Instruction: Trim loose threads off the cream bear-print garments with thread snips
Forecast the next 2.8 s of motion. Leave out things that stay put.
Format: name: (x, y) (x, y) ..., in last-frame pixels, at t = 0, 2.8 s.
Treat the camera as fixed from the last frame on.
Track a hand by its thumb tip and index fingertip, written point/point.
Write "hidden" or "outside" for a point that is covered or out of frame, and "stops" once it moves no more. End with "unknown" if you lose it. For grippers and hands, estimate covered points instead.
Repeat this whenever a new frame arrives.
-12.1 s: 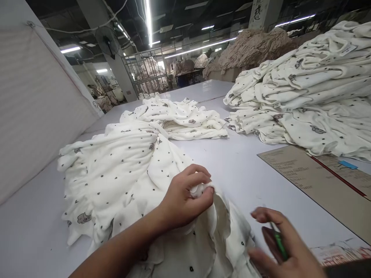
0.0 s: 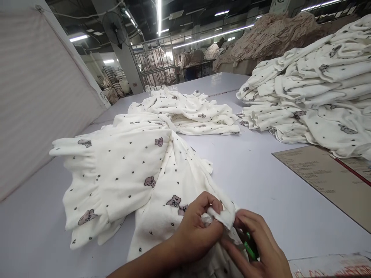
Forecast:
green thread snips: (249, 246) (285, 239)
left hand: (221, 218)/(218, 213) (225, 206)/(229, 214)
right hand: (228, 230)/(231, 218) (261, 229)/(262, 214)

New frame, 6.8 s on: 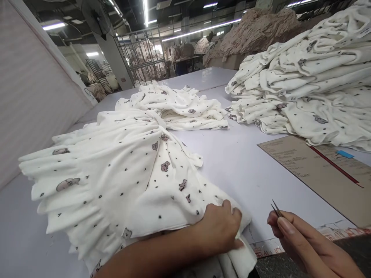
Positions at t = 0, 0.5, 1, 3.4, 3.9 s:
green thread snips: hidden (255, 230) (243, 216) hidden hidden
left hand: (247, 248)/(243, 222) (220, 214)/(223, 224) (213, 227)/(207, 202) (210, 224)/(220, 228) (190, 209)/(190, 219)

